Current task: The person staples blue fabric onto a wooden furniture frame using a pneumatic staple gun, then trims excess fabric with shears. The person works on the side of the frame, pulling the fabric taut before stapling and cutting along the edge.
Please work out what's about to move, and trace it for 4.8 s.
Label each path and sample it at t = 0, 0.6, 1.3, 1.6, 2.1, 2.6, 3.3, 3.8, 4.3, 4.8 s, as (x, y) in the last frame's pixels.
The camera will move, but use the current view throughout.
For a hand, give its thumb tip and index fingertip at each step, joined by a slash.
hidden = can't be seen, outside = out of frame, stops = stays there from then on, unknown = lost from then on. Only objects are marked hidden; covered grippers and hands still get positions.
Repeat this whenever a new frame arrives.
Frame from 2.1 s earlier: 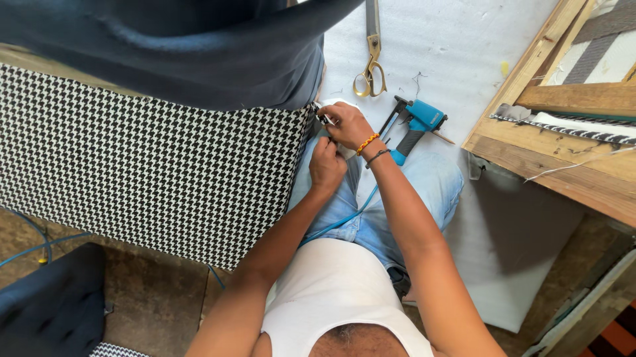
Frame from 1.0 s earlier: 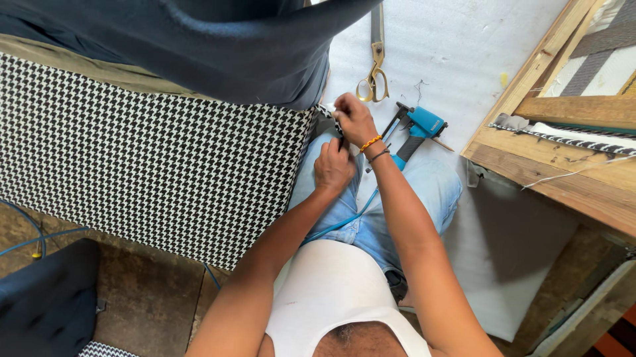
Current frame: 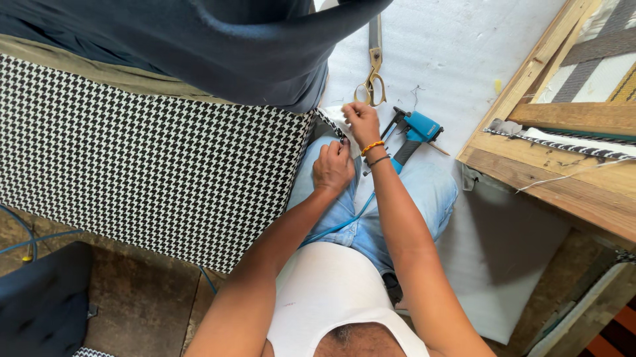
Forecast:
houndstooth fabric flap with white lining: (335, 127) (330, 123) (331, 122) (334, 126) (324, 120) (321, 117) (321, 117) (333, 125) (324, 119) (328, 121)
left hand: (349, 155)/(348, 142) (350, 158)/(345, 153) (348, 160)/(345, 157) (349, 156)/(349, 143) (351, 159)/(347, 153) (350, 158)/(346, 149) stops
right hand: (341, 104)/(341, 105) (328, 95)/(335, 94) (325, 99)/(333, 93) (336, 100)/(348, 86) (328, 122)/(336, 90) (321, 107)/(327, 107) (322, 112)/(327, 111) (339, 96)/(343, 101) (323, 110)/(323, 109) (327, 108)/(328, 107)

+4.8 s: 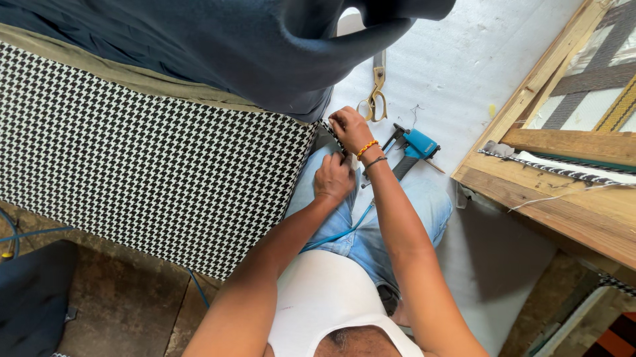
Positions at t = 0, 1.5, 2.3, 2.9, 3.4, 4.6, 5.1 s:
left hand: (350, 170)/(351, 157) (351, 171)/(346, 167) (351, 169)/(351, 157) (351, 170)/(349, 163) (351, 171)/(347, 167) (333, 139)/(329, 134) (332, 142)/(332, 135)
right hand: (332, 120)/(333, 120) (331, 141)/(338, 136) (348, 127)/(351, 125) (339, 137)/(344, 136) (332, 141)/(337, 135) (338, 155)/(336, 147) (338, 160)/(338, 155)

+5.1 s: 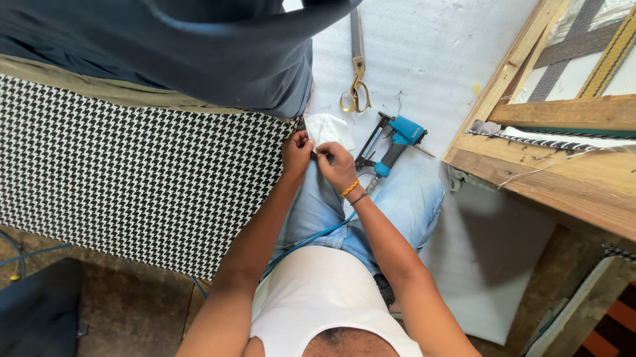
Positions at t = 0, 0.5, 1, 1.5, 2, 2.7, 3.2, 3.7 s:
houndstooth fabric flap with white lining: (320, 131) (314, 130) (313, 126) (314, 128) (321, 127) (345, 107) (346, 120) (354, 71)
left hand: (315, 136)/(314, 129) (317, 135)/(314, 121) (315, 128)/(315, 122) (316, 130)/(314, 119) (321, 124)/(319, 121) (298, 146)/(298, 126) (321, 134)/(325, 120) (346, 56)/(344, 50)
right hand: (321, 153)/(320, 148) (319, 132)/(317, 121) (316, 124)/(317, 123) (319, 114)/(322, 113) (330, 133)/(334, 116) (362, 92)/(372, 84) (370, 119)/(379, 111) (353, 32)/(364, 23)

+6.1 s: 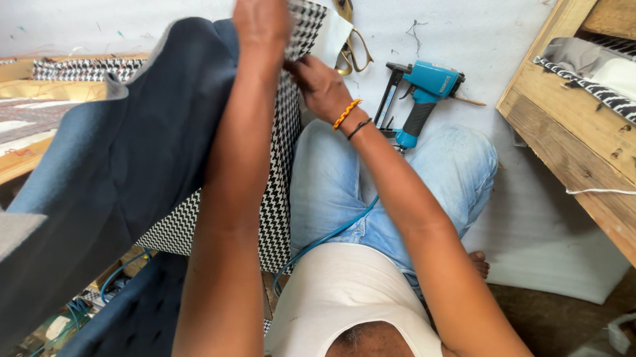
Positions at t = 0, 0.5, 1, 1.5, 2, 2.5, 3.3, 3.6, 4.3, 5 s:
blue pneumatic staple gun: (422, 93) (423, 94) (425, 94) (411, 85) (308, 10) outside (384, 60) (369, 54) (327, 9) outside
houndstooth fabric flap with white lining: (304, 35) (297, 40) (291, 44) (288, 48) (284, 79) (281, 85) (291, 63) (291, 66) (284, 70) (279, 72)
blue air hose: (336, 231) (336, 231) (353, 225) (362, 223) (379, 197) (384, 195) (391, 228) (369, 218) (381, 190) (388, 189)
right hand: (294, 76)/(280, 59) (402, 115)/(428, 100) (403, 111)/(442, 93) (394, 108)/(410, 81) (308, 25)/(315, 36) (301, 17)/(302, 32) (380, 72)/(380, 78) (366, 64)/(361, 66) (321, 27)/(329, 35) (308, 10)/(317, 21)

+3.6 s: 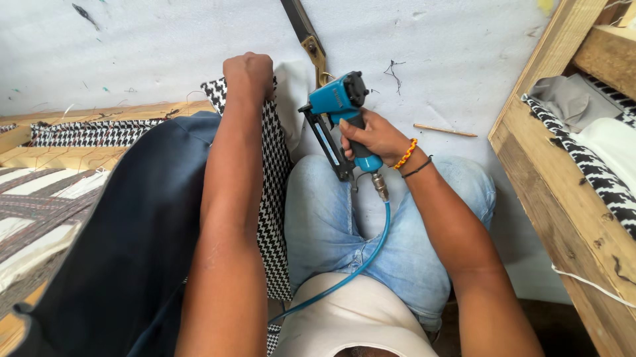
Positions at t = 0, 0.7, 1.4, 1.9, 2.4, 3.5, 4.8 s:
blue pneumatic staple gun: (342, 113) (295, 70) (282, 64) (286, 60) (274, 58) (418, 186) (338, 263)
houndstooth fabric flap with white lining: (272, 111) (265, 116) (261, 118) (255, 115) (254, 128) (275, 121) (275, 121)
blue upholstery fabric: (134, 233) (134, 233) (134, 233) (134, 233) (134, 233) (134, 233) (12, 207)
blue air hose: (360, 268) (372, 233) (377, 236) (387, 228) (381, 229) (314, 257) (325, 282)
left hand: (271, 99)/(261, 81) (258, 81)/(246, 74) (248, 76)/(243, 70) (242, 73)/(220, 72) (225, 85)/(213, 81) (288, 285)/(285, 274) (99, 280)/(73, 277)
right hand: (339, 124)/(336, 120) (291, 87)/(301, 92) (275, 74)/(287, 81) (280, 78)/(295, 87) (270, 77)/(286, 86) (411, 155)/(416, 151) (103, 264)/(76, 207)

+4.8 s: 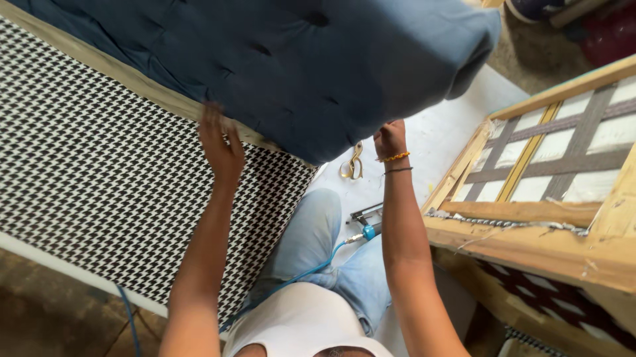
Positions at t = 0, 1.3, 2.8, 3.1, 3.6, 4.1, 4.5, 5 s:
blue upholstery fabric: (308, 64) (335, 55) (338, 64) (339, 65) (319, 53) (304, 25) (371, 63) (339, 27)
left hand: (230, 124)/(217, 106) (319, 124)/(294, 102) (367, 146)/(353, 121) (376, 148)/(366, 127) (381, 144)/(378, 123) (520, 85)/(570, 38) (455, 70)/(474, 60) (395, 74)/(415, 49)
right hand: (376, 109)/(380, 92) (412, 133)/(418, 107) (397, 150)/(409, 134) (410, 147)/(425, 131) (435, 94)/(429, 95) (442, 99)/(432, 107) (432, 77)/(424, 76) (419, 59)/(414, 63)

